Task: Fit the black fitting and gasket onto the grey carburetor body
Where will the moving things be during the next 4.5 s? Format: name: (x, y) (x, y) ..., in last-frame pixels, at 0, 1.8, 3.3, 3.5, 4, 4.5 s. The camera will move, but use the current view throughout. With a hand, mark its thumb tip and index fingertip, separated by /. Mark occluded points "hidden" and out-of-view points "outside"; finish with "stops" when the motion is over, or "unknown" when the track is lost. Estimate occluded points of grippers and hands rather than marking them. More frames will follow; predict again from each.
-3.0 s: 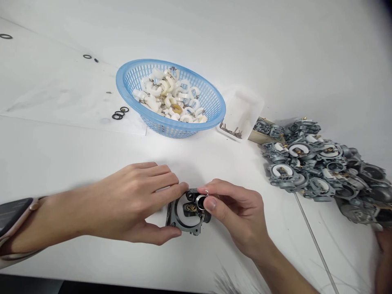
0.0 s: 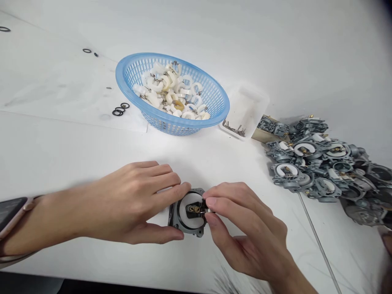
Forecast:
right hand: (214, 213)/(204, 205) (210, 210)/(198, 202) (214, 212)/(202, 204) (214, 212)/(205, 198) (213, 208)/(204, 199) (216, 204)/(206, 192)

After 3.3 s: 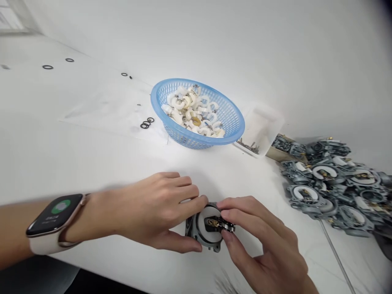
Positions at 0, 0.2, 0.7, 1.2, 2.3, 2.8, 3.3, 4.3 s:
small black fitting with silver rim: (227, 224) (226, 223) (227, 222) (228, 219) (226, 218) (224, 218) (224, 217) (228, 205)
left hand: (202, 247)/(205, 209) (200, 245)/(206, 209) (199, 244)/(206, 209) (198, 242)/(207, 209) (199, 243)/(201, 211) (199, 244)/(205, 211) (198, 243)/(204, 211) (196, 241)/(207, 209)
right hand: (230, 229)/(221, 219) (230, 228)/(225, 213) (230, 225)/(224, 214) (232, 221)/(226, 208) (230, 221)/(220, 208) (230, 220)/(219, 210) (228, 222)/(220, 210) (233, 208)/(223, 199)

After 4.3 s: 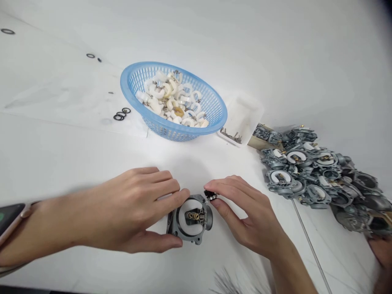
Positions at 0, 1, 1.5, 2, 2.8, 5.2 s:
small black fitting with silver rim: (211, 195) (205, 197) (202, 196) (201, 198) (208, 198) (203, 188)
left hand: (179, 236)/(190, 202) (176, 233)/(192, 201) (176, 232)/(192, 200) (179, 224)/(194, 200) (175, 234)/(193, 201) (189, 252)/(180, 203)
right hand: (216, 198)/(205, 190) (220, 198)/(204, 193) (219, 201)/(203, 191) (222, 202)/(204, 193) (216, 203)/(203, 194) (204, 198)/(196, 203)

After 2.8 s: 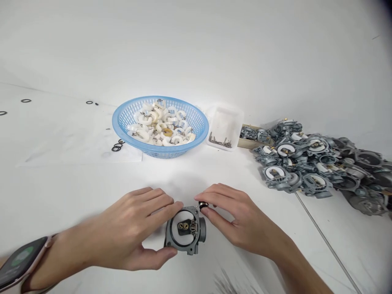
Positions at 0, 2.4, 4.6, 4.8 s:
small black fitting with silver rim: (203, 205) (193, 196) (200, 192) (200, 192)
left hand: (172, 243)/(184, 209) (185, 258)/(175, 214) (181, 254)/(182, 210) (182, 257)/(180, 211)
right hand: (206, 208)/(193, 202) (184, 204)/(176, 209) (193, 236)/(195, 229) unknown

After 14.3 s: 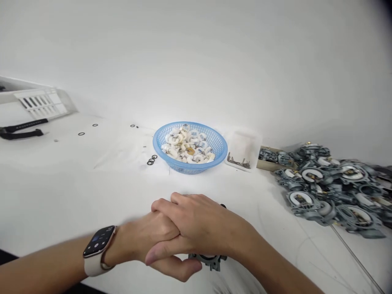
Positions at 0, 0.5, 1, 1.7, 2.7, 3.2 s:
grey carburetor body with white float: (208, 256) (208, 244) stops
left hand: (195, 261)/(204, 245) (197, 252)/(206, 226) (197, 261)/(203, 227) (197, 264)/(203, 231) stops
right hand: (142, 264)/(159, 221) (210, 201)/(205, 205) (221, 235)/(219, 238) (235, 261)/(219, 239) (230, 257)/(215, 236) (232, 253)/(217, 234)

